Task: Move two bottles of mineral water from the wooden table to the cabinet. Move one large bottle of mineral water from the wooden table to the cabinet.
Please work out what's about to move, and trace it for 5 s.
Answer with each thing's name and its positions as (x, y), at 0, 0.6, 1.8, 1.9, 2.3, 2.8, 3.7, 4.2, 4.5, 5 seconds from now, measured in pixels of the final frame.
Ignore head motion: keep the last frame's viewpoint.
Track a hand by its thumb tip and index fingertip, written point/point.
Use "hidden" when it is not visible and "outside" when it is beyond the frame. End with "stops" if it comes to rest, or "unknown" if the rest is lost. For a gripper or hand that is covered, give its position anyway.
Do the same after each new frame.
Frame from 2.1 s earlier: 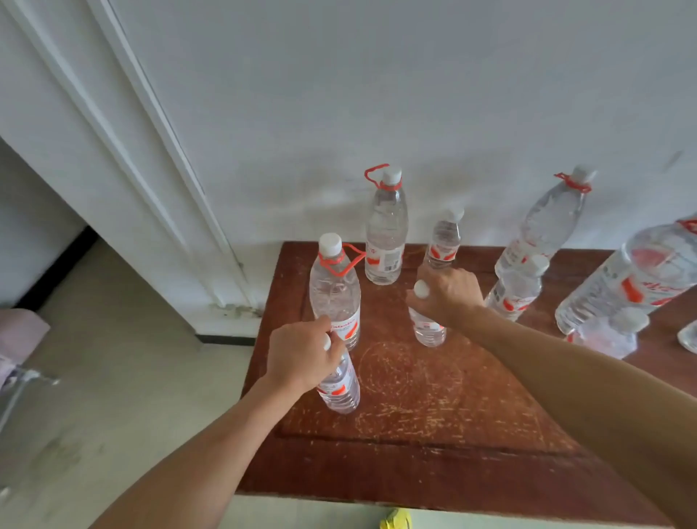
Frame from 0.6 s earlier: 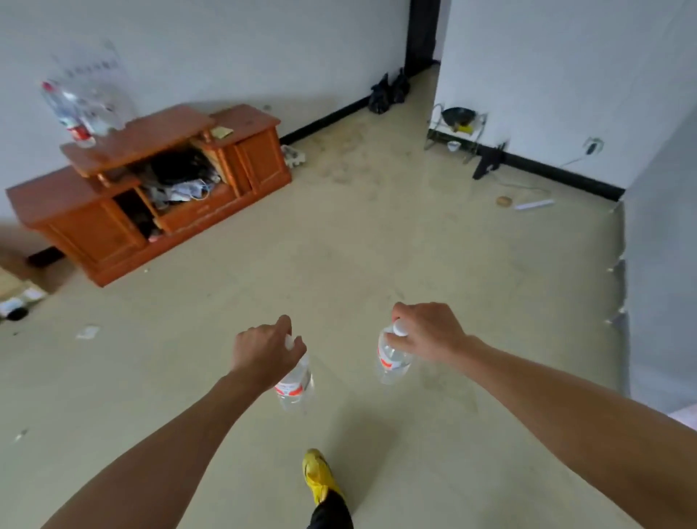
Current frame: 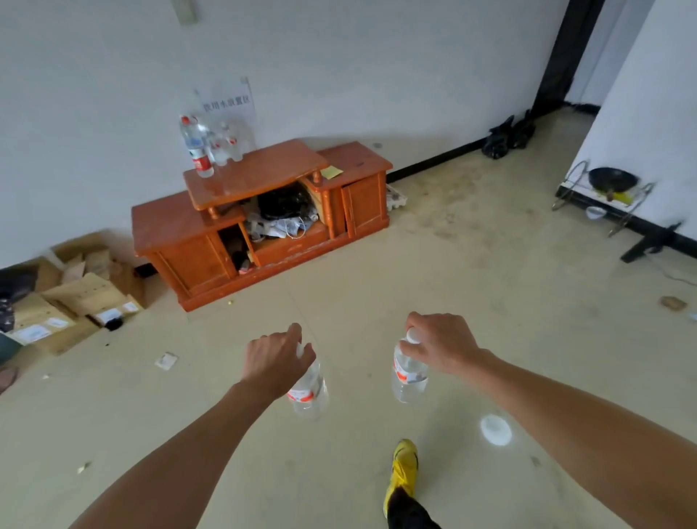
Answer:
small clear water bottle with red-white label: (307, 386) (270, 220) (229, 127) (226, 127) (221, 134) (220, 139) hidden hidden hidden hidden
small clear water bottle with red-white label: (409, 370) (325, 201) (259, 119) (254, 118) (241, 122) (238, 127) hidden hidden hidden hidden
left hand: (309, 340)/(294, 340) (265, 196)/(257, 200) (226, 120)/(224, 120) (224, 119)/(221, 120) (221, 133)/(221, 132) (217, 136)/(218, 133) (338, 138)/(343, 140) (428, 189)/(436, 194) (500, 251)/(509, 259) outside
right hand: (400, 340)/(411, 330) (316, 189)/(323, 185) (255, 114)/(258, 114) (251, 112)/(253, 111) (240, 117)/(240, 116) (241, 123)/(235, 119) (363, 149)/(370, 149) (428, 224)/(443, 230) (461, 300)/(479, 316) outside

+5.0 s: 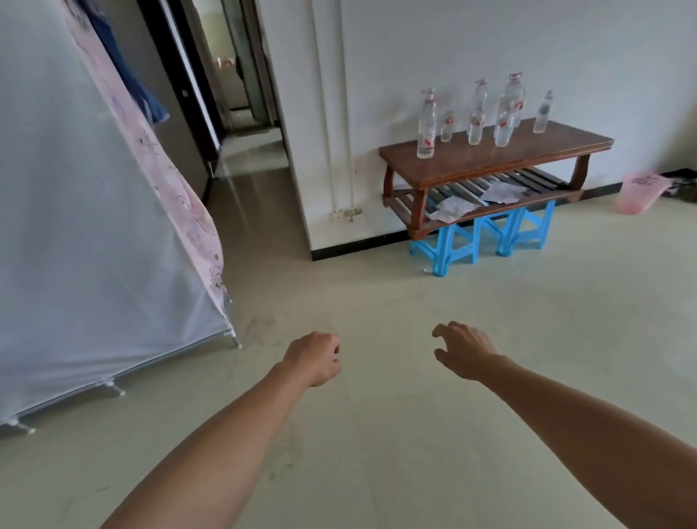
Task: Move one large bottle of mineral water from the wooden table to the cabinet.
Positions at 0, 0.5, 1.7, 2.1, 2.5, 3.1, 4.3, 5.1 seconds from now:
large water bottle with white cap and red handle: (427, 129) (427, 129) (427, 129) (426, 128) (420, 143) (408, 144) (459, 264) outside
left hand: (336, 359)/(336, 349) (362, 227)/(361, 225) (422, 121)/(419, 121) (434, 99)/(431, 98) (421, 97)/(418, 105) (398, 108)/(396, 113) (490, 198)/(486, 208) outside
right hand: (436, 348)/(432, 331) (424, 223)/(424, 215) (447, 143)/(449, 144) (437, 145)/(440, 148) (433, 146)/(432, 154) (428, 143)/(428, 152) (447, 270)/(435, 288) outside

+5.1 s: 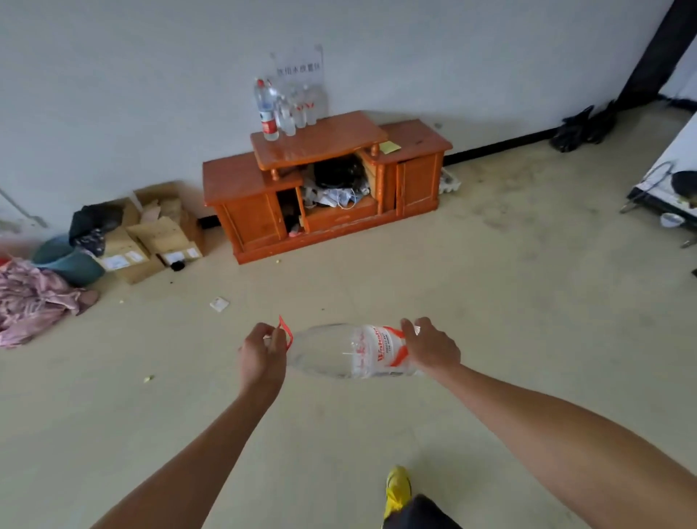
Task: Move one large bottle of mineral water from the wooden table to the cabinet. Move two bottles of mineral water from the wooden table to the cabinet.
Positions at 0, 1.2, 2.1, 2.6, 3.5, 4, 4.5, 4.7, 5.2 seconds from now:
large water bottle with white cap and red handle: (346, 351) (304, 126) (305, 106) (277, 116) (268, 120) (268, 120) hidden hidden hidden
left hand: (277, 332)/(281, 343) (274, 93)/(275, 101) (285, 74)/(286, 76) (267, 79)/(265, 86) (259, 92)/(256, 98) (243, 132)/(238, 139) (219, 191)/(214, 203) (220, 225)/(215, 239) (188, 379)/(191, 402)
right hand: (405, 320)/(415, 326) (331, 117)/(336, 128) (320, 101)/(322, 111) (285, 115)/(285, 122) (284, 106)/(286, 111) (253, 122)/(250, 127) (214, 177)/(206, 185) (201, 209)/(191, 219) (121, 370)/(111, 392)

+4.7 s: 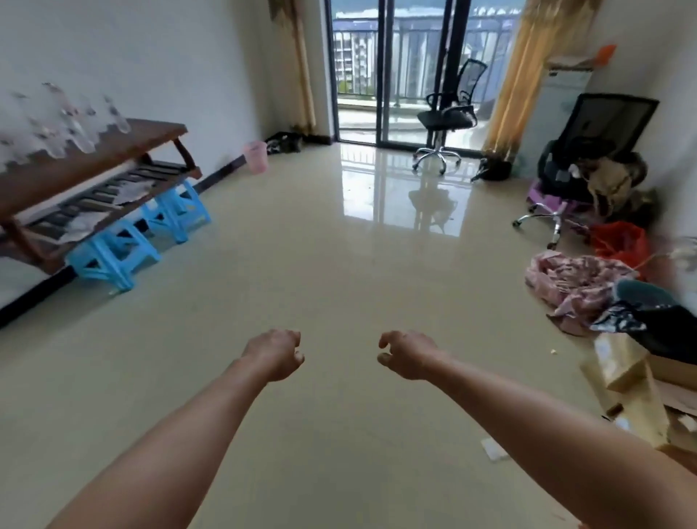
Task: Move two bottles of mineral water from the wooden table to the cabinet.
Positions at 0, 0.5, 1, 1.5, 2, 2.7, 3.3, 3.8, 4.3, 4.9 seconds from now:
small clear water bottle with red-white label: hidden (52, 134) (52, 134) (52, 134) (52, 134) (52, 134) (52, 134) (2, 146) (7, 195) (125, 263)
small clear water bottle with red-white label: hidden (83, 129) (83, 129) (83, 129) (83, 129) (83, 129) (79, 129) (38, 138) outside (36, 284)
left hand: (303, 349)/(297, 341) (177, 269)/(174, 271) (74, 230)/(72, 233) (53, 181)/(51, 185) (34, 155)/(32, 158) (33, 115)/(26, 114) (42, 116)/(35, 118) outside outside (107, 249)/(118, 246)
right hand: (378, 354)/(380, 344) (240, 252)/(241, 251) (139, 215)/(141, 215) (104, 176)/(107, 176) (81, 143)/(84, 145) (63, 107)/(63, 98) (60, 116)/(65, 113) (14, 128)/(15, 125) outside (30, 274)/(9, 282)

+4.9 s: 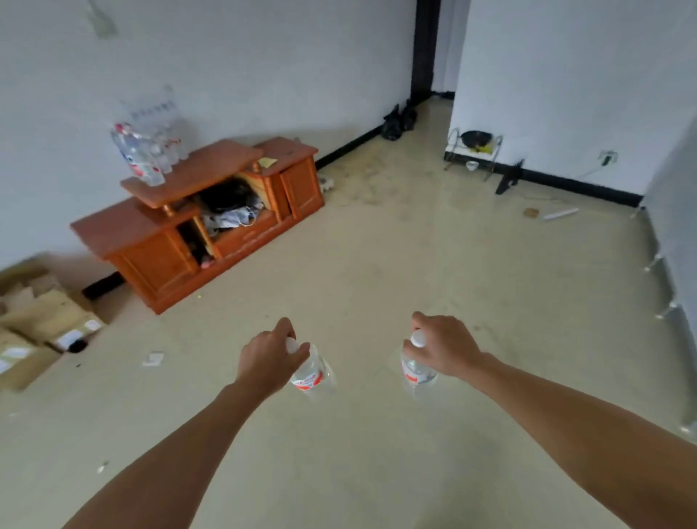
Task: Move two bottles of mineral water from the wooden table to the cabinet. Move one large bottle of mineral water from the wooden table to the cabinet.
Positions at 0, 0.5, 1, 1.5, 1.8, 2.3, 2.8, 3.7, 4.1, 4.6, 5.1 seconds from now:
small clear water bottle with red-white label: (309, 372) (159, 301) (150, 214) (159, 167) (159, 155) (159, 136) (167, 146) (160, 129) hidden hidden hidden
small clear water bottle with red-white label: (418, 364) (262, 278) (224, 213) (208, 159) (207, 151) (186, 133) (176, 146) (174, 152) (174, 152) hidden hidden
left hand: (305, 342)/(288, 341) (157, 267)/(146, 267) (148, 193)/(138, 191) (154, 153)/(147, 152) (158, 141)/(152, 141) (156, 126)/(152, 127) (164, 138)/(160, 139) (166, 120)/(166, 120) (203, 120)/(207, 120) (254, 150)/(262, 150) (304, 227)/(315, 230)
right hand: (405, 342)/(422, 333) (240, 250)/(250, 244) (205, 188)/(214, 185) (196, 139)/(202, 137) (193, 130)/(199, 129) (173, 116)/(179, 116) (171, 133)/(168, 130) (185, 112)/(184, 111) (225, 113)/(230, 112) (262, 159)/(275, 157) (283, 268)/(301, 273)

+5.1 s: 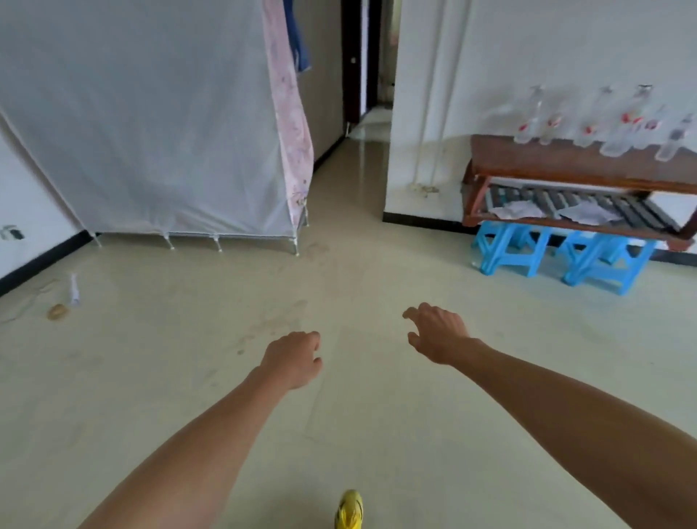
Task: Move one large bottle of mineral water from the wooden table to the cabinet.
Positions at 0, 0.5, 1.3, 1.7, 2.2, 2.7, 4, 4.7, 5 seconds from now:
large water bottle with white cap and red handle: (529, 116) (529, 116) (529, 116) (529, 116) (529, 116) (524, 118) (510, 121) (486, 144) (488, 150)
left hand: (321, 355)/(316, 344) (447, 238)/(444, 235) (518, 159)/(515, 159) (533, 130)/(531, 130) (541, 113)/(537, 113) (540, 87)/(536, 82) (516, 88)/(512, 92) (484, 115)/(487, 115) (487, 119)/(487, 121)
right hand: (408, 330)/(403, 312) (522, 241)/(526, 230) (562, 160)/(564, 154) (573, 129)/(575, 124) (577, 119)/(578, 116) (552, 107)/(559, 98) (542, 108)/(542, 111) (511, 124)/(513, 131) (512, 125)/(515, 132)

